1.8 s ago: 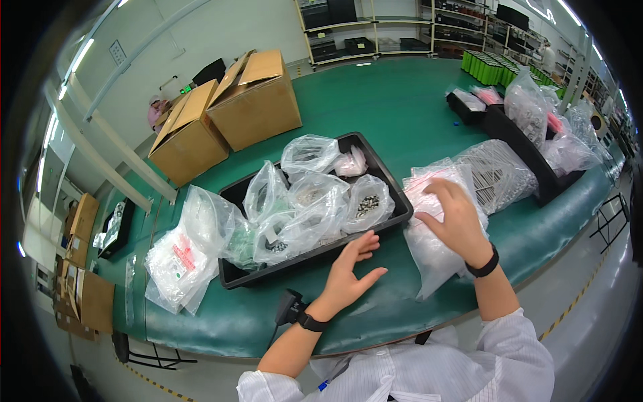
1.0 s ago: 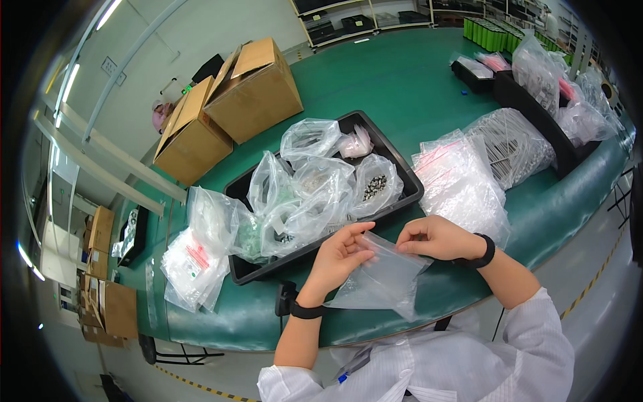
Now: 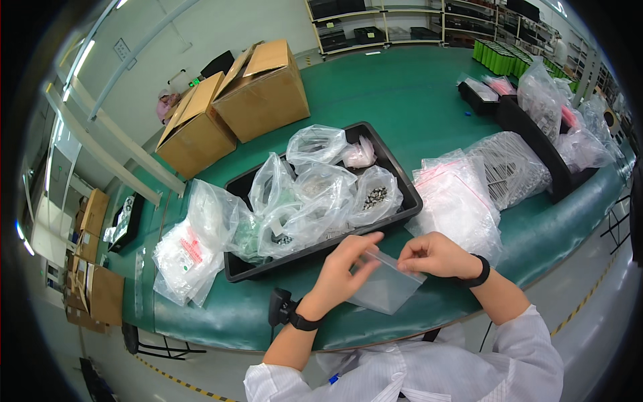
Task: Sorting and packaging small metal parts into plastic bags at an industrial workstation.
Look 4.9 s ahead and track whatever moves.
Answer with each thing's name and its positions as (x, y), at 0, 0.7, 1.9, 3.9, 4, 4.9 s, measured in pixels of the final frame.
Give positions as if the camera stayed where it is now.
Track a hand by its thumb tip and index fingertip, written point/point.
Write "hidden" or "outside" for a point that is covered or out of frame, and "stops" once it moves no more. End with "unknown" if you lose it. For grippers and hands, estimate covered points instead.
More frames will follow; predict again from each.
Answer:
small clear zip bag: (387, 283) (391, 295) (392, 298) (387, 255) (388, 255) (373, 267)
left hand: (375, 262)/(375, 239) (387, 286)/(389, 272) (386, 284)/(384, 277) (358, 274)/(363, 227) (361, 277)/(363, 226) (397, 282)/(355, 225)
right hand: (403, 269)/(402, 269) (393, 282)/(401, 283) (396, 277)/(400, 268) (402, 267)/(390, 231) (405, 265)/(392, 229) (382, 201)/(381, 196)

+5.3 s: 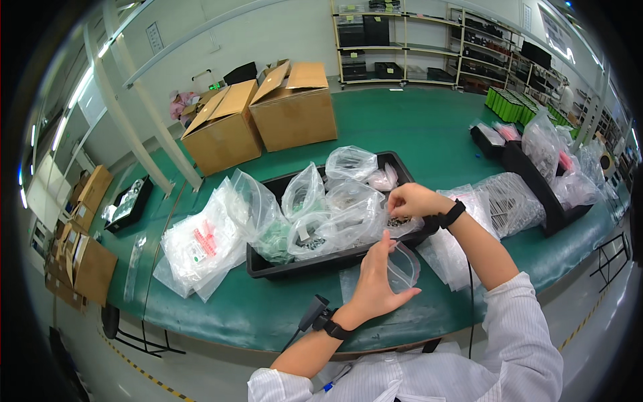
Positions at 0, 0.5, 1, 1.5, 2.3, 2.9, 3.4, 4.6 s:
small clear zip bag: (396, 271) (391, 265) (395, 270) (407, 278) (398, 270) (388, 261) (378, 256) (393, 264)
left hand: (415, 290)/(385, 231) (413, 286)/(371, 228) (410, 282)/(373, 230) (415, 288)/(388, 234) (410, 281)/(381, 230) (402, 269)/(366, 224) (393, 264)/(352, 223) (406, 276)/(371, 229)
right hand: (396, 216)/(393, 211) (405, 199)/(396, 209) (379, 203)/(378, 204) (351, 237)/(344, 234) (362, 241)/(356, 240) (367, 215)/(365, 214) (372, 206)/(370, 206) (352, 213)/(345, 205)

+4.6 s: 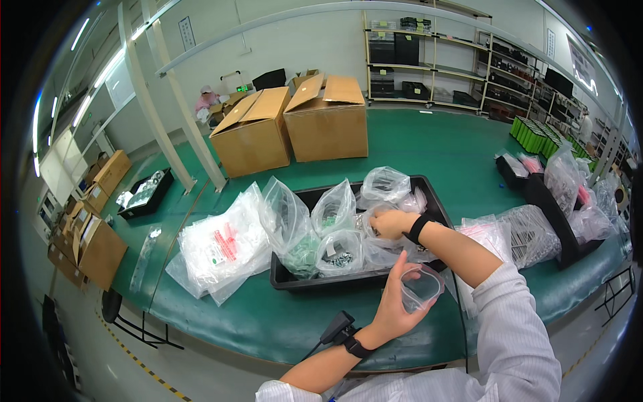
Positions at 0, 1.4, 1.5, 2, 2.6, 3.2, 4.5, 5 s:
small clear zip bag: (420, 288) (404, 282) (397, 279) (400, 287) (403, 288) (402, 289) (403, 290) hidden
handful of small metal screws: hidden (433, 217) (444, 242) (455, 292) hidden hidden hidden hidden
left hand: (430, 301)/(404, 252) (419, 293)/(386, 248) (415, 290)/(377, 244) (416, 297)/(373, 246) stops
right hand: (378, 233)/(372, 225) (437, 195)/(419, 201) (454, 218)/(429, 220) (461, 267)/(432, 268) unknown

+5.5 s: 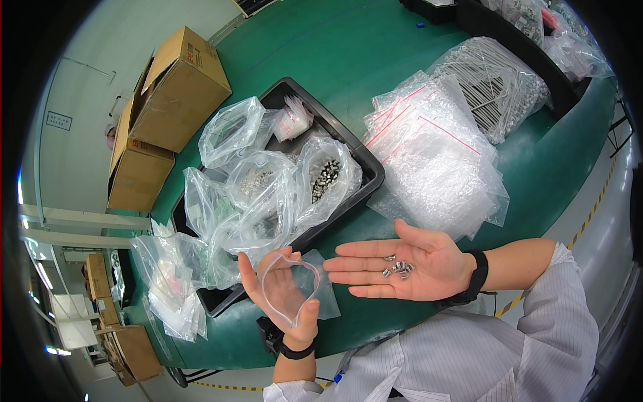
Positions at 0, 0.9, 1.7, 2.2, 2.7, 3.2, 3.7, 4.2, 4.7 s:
small clear zip bag: hidden (296, 289) (329, 279) (321, 276) (312, 264) (312, 264) (304, 264) (287, 274) (297, 279)
crumpled clear bag of metal parts: (236, 133) (236, 133) (236, 133) (236, 133) (236, 133) (240, 128) (238, 116) (384, 245) (386, 250)

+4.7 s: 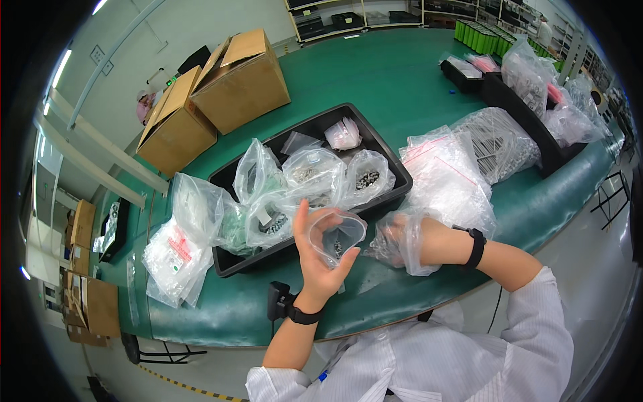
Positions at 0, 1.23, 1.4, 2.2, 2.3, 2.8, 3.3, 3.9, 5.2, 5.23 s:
small clear zip bag: (337, 240) (360, 244) (367, 244) (368, 243) (367, 243) (377, 255) (374, 257) (372, 265) (343, 238) (343, 238)
left hand: (357, 250)/(304, 200) (377, 256)/(338, 200) (379, 258)/(355, 203) (379, 258)/(358, 207) (378, 258)/(355, 206) (389, 271)/(365, 212) (390, 266)/(355, 208) (390, 280)/(355, 219) (365, 248)/(321, 201) (362, 247)/(319, 200)
right hand: (393, 253)/(389, 227) (386, 246)/(380, 231) (383, 245)/(372, 234) (441, 224)/(437, 226) (449, 215)/(445, 217) (402, 212)/(394, 219) (376, 230)/(369, 237) (282, 199)/(278, 198) (275, 223)/(273, 221) (273, 221)/(272, 220)

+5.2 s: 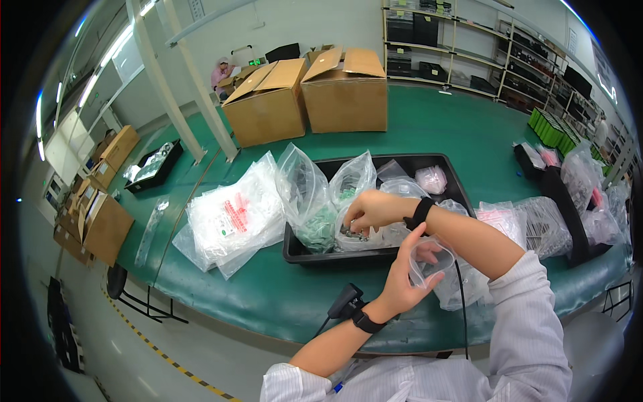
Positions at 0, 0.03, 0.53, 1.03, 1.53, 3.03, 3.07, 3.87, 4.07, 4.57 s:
small clear zip bag: (429, 263) (429, 263) (419, 256) (417, 255) (410, 253) (409, 250) (411, 249) (409, 252) (408, 266) (406, 251)
pinch of small metal nuts: hidden hidden (364, 211) (354, 221) (388, 208) hidden hidden hidden hidden hidden
left hand: (441, 277)/(424, 226) (441, 276)/(422, 225) (429, 260)/(406, 216) (427, 258)/(404, 215) (424, 257)/(391, 222) (424, 251)/(395, 221) (423, 251)/(395, 221) (421, 251)/(395, 222) (414, 252)/(394, 222) (418, 250)/(400, 223)
right hand: (356, 231)/(352, 229) (356, 228)/(353, 228) (359, 203)/(357, 212) (361, 221)/(358, 218) (382, 198)/(381, 207) (355, 193)/(351, 190) (354, 191)/(352, 188) (292, 182)/(289, 177) (326, 216)/(329, 212) (340, 218)/(334, 219)

